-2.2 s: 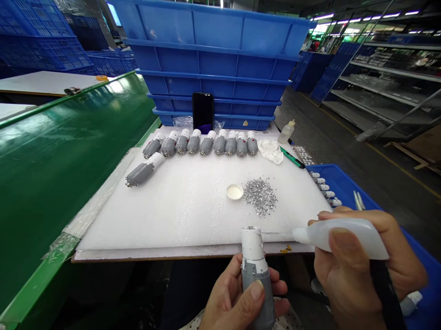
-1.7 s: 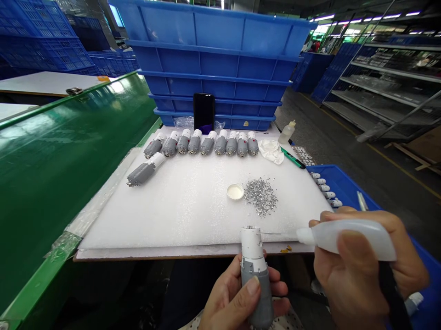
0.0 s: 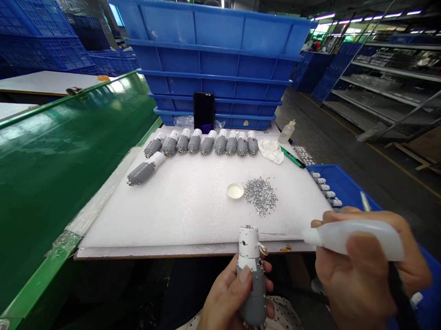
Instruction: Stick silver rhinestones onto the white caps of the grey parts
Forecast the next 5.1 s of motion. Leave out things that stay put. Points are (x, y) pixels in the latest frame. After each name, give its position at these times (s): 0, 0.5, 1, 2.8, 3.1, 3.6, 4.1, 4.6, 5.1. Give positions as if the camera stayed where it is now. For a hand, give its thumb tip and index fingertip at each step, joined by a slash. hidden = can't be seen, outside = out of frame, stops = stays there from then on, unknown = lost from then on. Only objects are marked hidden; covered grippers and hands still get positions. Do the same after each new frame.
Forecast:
grey part with white cap: (251, 274) (257, 274) (256, 274) (237, 275) (238, 273) (232, 264) (230, 264) (228, 259) (226, 259)
white needle-tip glue bottle: (355, 238) (350, 234) (335, 231) (303, 181) stops
black tweezers: (392, 273) (387, 272) (371, 271) (365, 208) (314, 234) (308, 240) (290, 247) (306, 243) (299, 269)
left hand: (250, 264)/(264, 257) (245, 259)/(267, 255) (244, 256)/(267, 253) (235, 249)/(261, 261) (236, 248)/(262, 264) (239, 254)/(249, 247) (244, 253)/(246, 246) (242, 243)/(241, 238) (240, 247)/(239, 244)
right hand: (361, 230)/(348, 227) (345, 226)/(334, 223) (326, 223)/(319, 223) (353, 183)/(336, 172) (287, 216)/(277, 227) (277, 226)/(277, 228) (272, 228)/(263, 224) (271, 235)/(269, 241) (257, 261)/(255, 265)

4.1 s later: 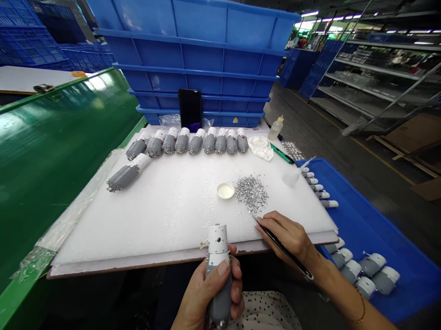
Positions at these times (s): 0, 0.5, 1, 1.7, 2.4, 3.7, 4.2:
grey part with white cap: (219, 272) (218, 265) (215, 265) (214, 263) (208, 267) (214, 269) (215, 268)
black tweezers: (281, 246) (296, 242) (288, 272) (282, 248) (251, 187) (279, 259) (278, 262)
left hand: (233, 259)/(236, 249) (231, 248)/(231, 240) (230, 252)/(229, 247) (226, 245)/(226, 240) (208, 244)/(224, 248) (235, 258)/(215, 253) (232, 255)/(211, 252)
right hand: (263, 227)/(254, 224) (261, 236)/(260, 242) (247, 266)/(244, 270) (244, 238)/(251, 250) (224, 192)/(235, 198) (244, 239)/(249, 258) (245, 241)/(251, 260)

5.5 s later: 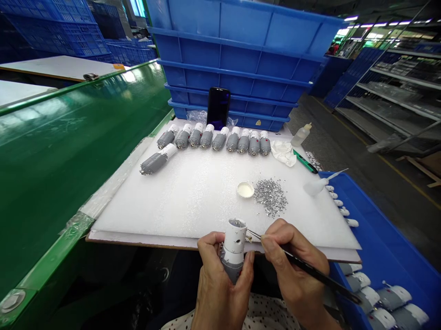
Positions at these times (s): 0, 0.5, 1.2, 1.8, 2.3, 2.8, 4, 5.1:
grey part with white cap: (233, 256) (233, 252) (228, 248) (232, 240) (226, 243) (226, 245) (223, 253) (232, 255)
black tweezers: (300, 263) (302, 260) (304, 229) (304, 282) (312, 260) (308, 257) (267, 185) (308, 232)
left hand: (247, 248)/(226, 241) (248, 243)/(226, 238) (243, 234)/(241, 228) (252, 228)/(245, 225) (247, 235)/(238, 226) (246, 236)/(237, 228) (234, 238)/(236, 234) (233, 240)/(245, 238)
right hand: (267, 240)/(271, 258) (271, 237)/(274, 249) (275, 214)/(282, 224) (270, 253)/(272, 259) (268, 246)/(278, 262) (265, 243)/(273, 260) (250, 189)/(257, 197) (257, 216)/(273, 238)

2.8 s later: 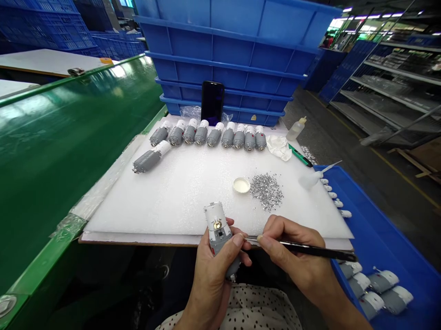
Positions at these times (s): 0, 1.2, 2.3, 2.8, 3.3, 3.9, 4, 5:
grey part with white cap: (222, 240) (219, 249) (228, 250) (231, 251) (227, 249) (226, 250) (226, 249) (233, 257)
black tweezers: (302, 248) (262, 180) (301, 224) (298, 228) (297, 233) (296, 236) (295, 235) (315, 230)
left hand: (242, 231)/(232, 223) (230, 233)/(232, 230) (228, 236)/(241, 233) (234, 238)/(243, 235) (234, 239)/(237, 237) (235, 240)/(235, 236) (235, 239)/(235, 235) (231, 236)/(251, 237)
right hand: (260, 237)/(268, 253) (245, 184)/(252, 192) (251, 211)/(268, 231) (249, 213)/(265, 233) (249, 217)/(262, 237) (248, 217)/(260, 237) (247, 216)/(260, 236) (282, 215)/(287, 225)

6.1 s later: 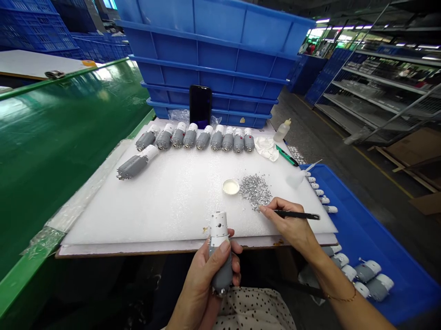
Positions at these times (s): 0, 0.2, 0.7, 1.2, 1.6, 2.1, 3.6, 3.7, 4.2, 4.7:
grey part with white cap: (220, 252) (219, 251) (217, 250) (218, 250) (219, 246) (215, 249) (210, 249) (210, 248) (212, 248) (219, 249)
black tweezers: (289, 214) (290, 214) (280, 237) (278, 238) (293, 252) (286, 261) (253, 184) (254, 184) (287, 198) (271, 225)
left hand: (230, 237)/(234, 231) (232, 236)/(232, 229) (231, 236)/(231, 230) (229, 236)/(230, 230) (232, 232)/(233, 227) (229, 236)/(227, 230) (215, 234)/(226, 233) (214, 233)/(226, 231) (210, 232)/(227, 230) (227, 237)/(230, 231)
right hand: (260, 206)/(270, 218) (261, 207)/(270, 218) (263, 221)/(258, 225) (262, 222)/(257, 226) (255, 245)/(260, 252) (245, 254)/(247, 261) (232, 187)/(240, 195) (232, 186)/(241, 195) (241, 190)/(250, 202) (236, 214)/(245, 231)

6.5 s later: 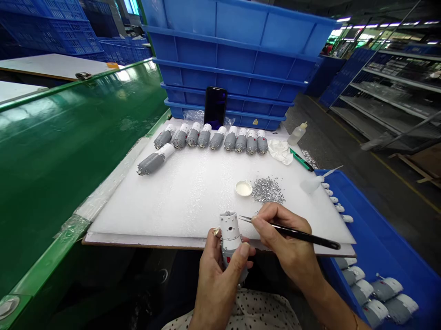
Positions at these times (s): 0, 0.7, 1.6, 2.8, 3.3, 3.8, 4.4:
grey part with white cap: (232, 247) (233, 248) (236, 256) (223, 249) (224, 243) stops
black tweezers: (291, 233) (314, 225) (317, 266) (297, 236) (298, 243) (297, 256) (293, 249)
left hand: (247, 237)/(240, 231) (256, 239)/(246, 235) (250, 244)/(250, 240) (234, 235)/(233, 230) (235, 229)/(236, 224) (234, 234)/(232, 226) (235, 231)/(231, 226)
right hand: (257, 218)/(263, 231) (282, 213)/(290, 226) (271, 263)/(275, 265) (258, 226)/(268, 238) (256, 233)/(265, 244) (253, 247)/(258, 255) (251, 242)/(260, 252)

